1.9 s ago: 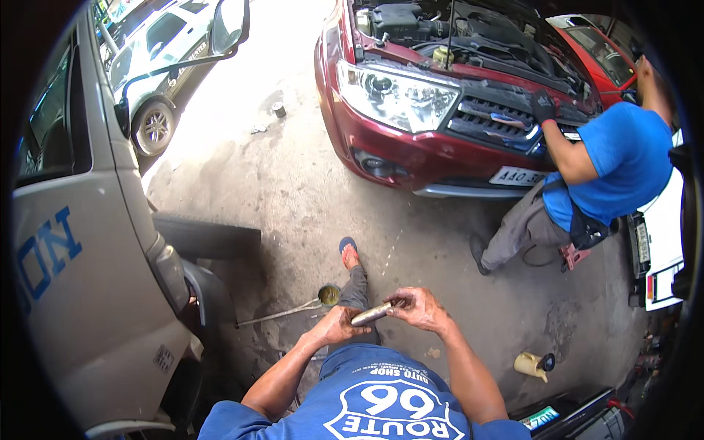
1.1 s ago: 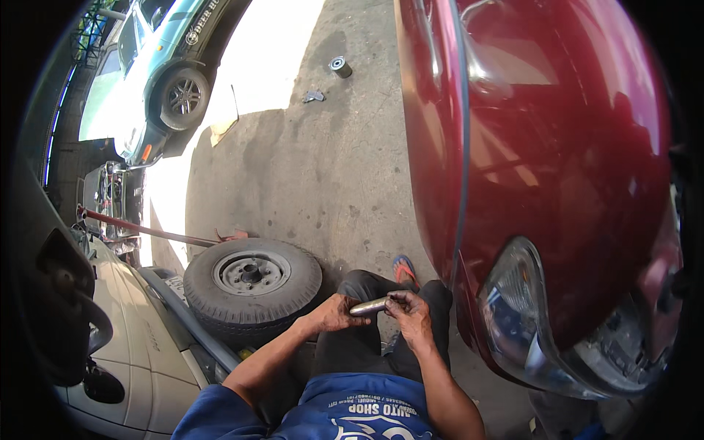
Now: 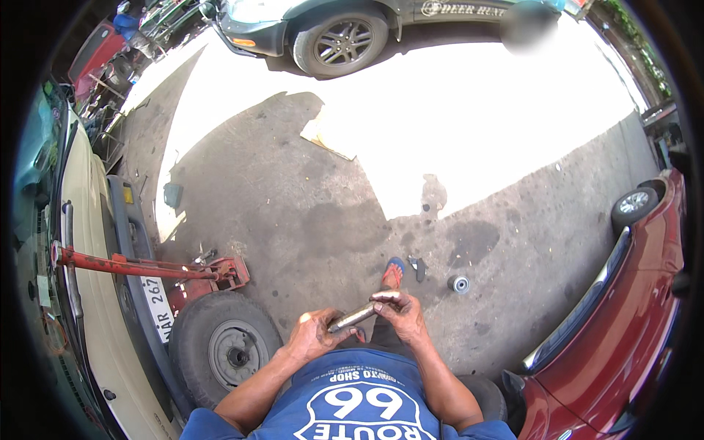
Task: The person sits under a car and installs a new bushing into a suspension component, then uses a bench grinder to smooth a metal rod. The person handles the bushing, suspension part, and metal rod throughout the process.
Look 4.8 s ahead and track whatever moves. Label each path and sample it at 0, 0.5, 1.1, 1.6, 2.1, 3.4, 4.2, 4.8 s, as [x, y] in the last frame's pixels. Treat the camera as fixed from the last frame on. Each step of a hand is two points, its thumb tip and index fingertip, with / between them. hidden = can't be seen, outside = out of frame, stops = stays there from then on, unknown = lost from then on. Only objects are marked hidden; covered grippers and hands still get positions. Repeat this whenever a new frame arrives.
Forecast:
short steel rod: [351, 319] [245, 169] [189, 75] [164, 55] [160, 76] outside outside outside
small metal bushing: [383, 305] [256, 147] [197, 63] hidden hidden outside hidden hidden
left hand: [355, 331]/[336, 324] [244, 170]/[248, 193] [188, 70]/[192, 84] [165, 55]/[163, 67] [162, 74]/[158, 79] outside outside outside
right hand: [376, 307]/[373, 299] [252, 155]/[251, 155] [193, 65]/[194, 68] [170, 43]/[170, 47] [187, 10]/[189, 11] outside outside outside

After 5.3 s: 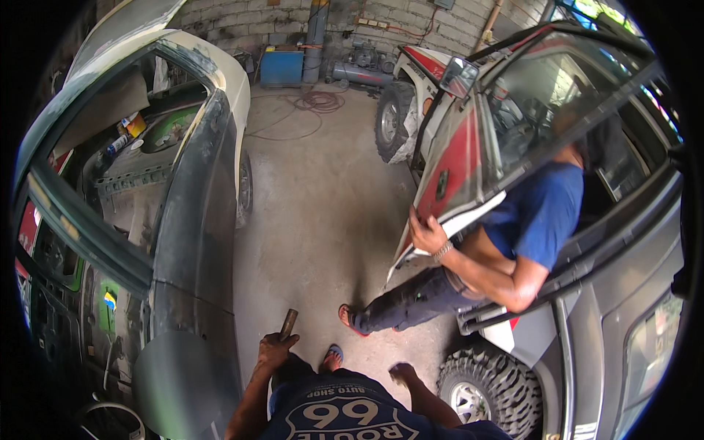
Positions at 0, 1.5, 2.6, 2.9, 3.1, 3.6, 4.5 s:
short steel rod: [287, 327] [281, 70] [201, 69] [188, 86] [177, 84] [156, 84] [116, 94]
small metal bushing: hidden [288, 65] [205, 64] [207, 64] [195, 64] [176, 65] [126, 78]
left hand: [298, 340]/[288, 344] [283, 70]/[279, 76] [203, 67]/[201, 73] [189, 84]/[188, 89] [180, 81]/[177, 87] [157, 83]/[156, 86] [118, 92]/[117, 95]
right hand: [387, 373]/[391, 379] [286, 63]/[286, 68] [206, 64]/[203, 65] [205, 65]/[206, 66] [194, 64]/[195, 65] [174, 66]/[175, 67] [126, 79]/[126, 80]

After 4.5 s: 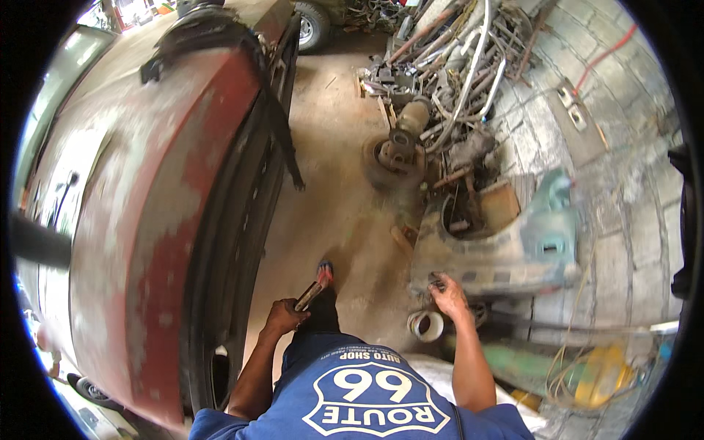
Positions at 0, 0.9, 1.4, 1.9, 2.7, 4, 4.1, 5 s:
short steel rod: [308, 297] [367, 84] [362, 52] [389, 60] [399, 77] [395, 106] [392, 106] [399, 109]
left hand: [309, 315]/[300, 313] [365, 87]/[357, 87] [357, 51]/[355, 49] [384, 57]/[383, 54] [394, 71]/[395, 70] [392, 99]/[388, 103] [395, 98]/[391, 99] [403, 110]/[400, 115]
right hand: [429, 289]/[434, 278] [390, 127]/[389, 132] [379, 141]/[375, 145] [392, 123]/[383, 124] [398, 81]/[393, 87] [398, 104]/[394, 110] stops

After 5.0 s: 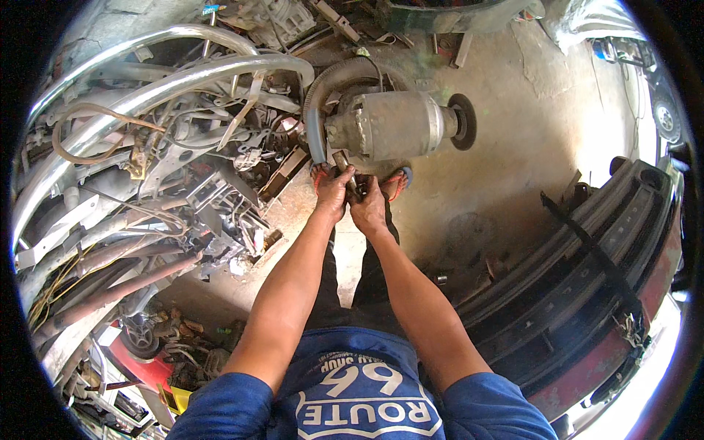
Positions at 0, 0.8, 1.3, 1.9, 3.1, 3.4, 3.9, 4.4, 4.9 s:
right hand: [350, 191]/[362, 179] [341, 193]/[345, 182] [342, 192]/[352, 182] [349, 188]/[348, 182] [348, 188]/[339, 194] [347, 197]/[356, 182] [346, 188]/[350, 185] [346, 197]/[355, 184] [346, 191]/[346, 191]

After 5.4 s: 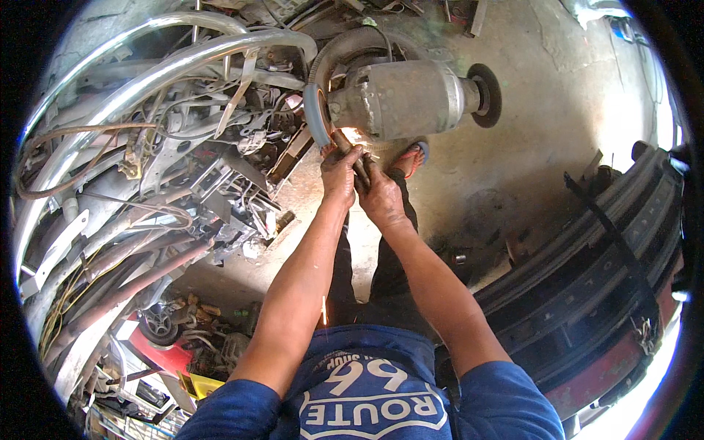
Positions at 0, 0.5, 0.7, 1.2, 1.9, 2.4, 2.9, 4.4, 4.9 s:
right hand: [358, 183]/[369, 165] [365, 164]/[358, 177] [370, 160]/[357, 175] [361, 175]/[368, 156] [363, 182]/[371, 159] [356, 169]/[364, 154] [355, 179]/[366, 162] [375, 155]/[364, 174] [363, 173]/[371, 158]

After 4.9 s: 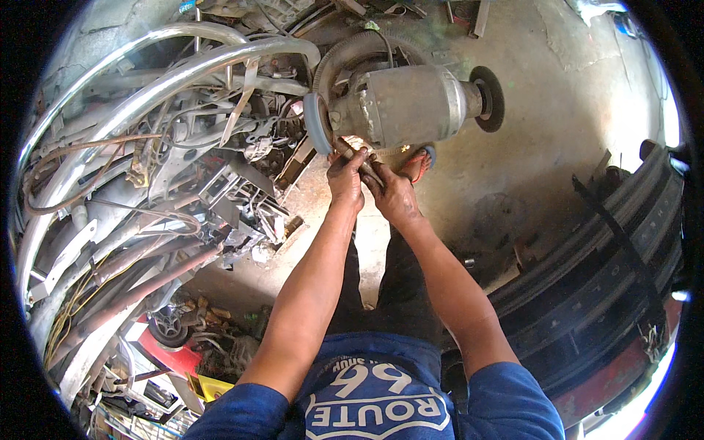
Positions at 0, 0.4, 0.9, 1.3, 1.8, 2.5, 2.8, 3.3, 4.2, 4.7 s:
short steel rod: [359, 163] [362, 167] [305, 234] [272, 238] hidden hidden hidden hidden hidden hidden
small metal bushing: hidden hidden [425, 134] [464, 160] [508, 194] [630, 147] [660, 124] hidden hidden hidden
left hand: [362, 151]/[356, 147] [359, 152]/[359, 150] [309, 214]/[310, 219] [282, 220]/[277, 231] [330, 225]/[308, 212] [604, 41]/[592, 23] unknown
right hand: [366, 180]/[374, 164] [381, 160]/[370, 185] [419, 133]/[425, 131] [390, 126]/[394, 125] [506, 193]/[502, 189] [633, 141]/[625, 139] [647, 112]/[642, 111] unknown

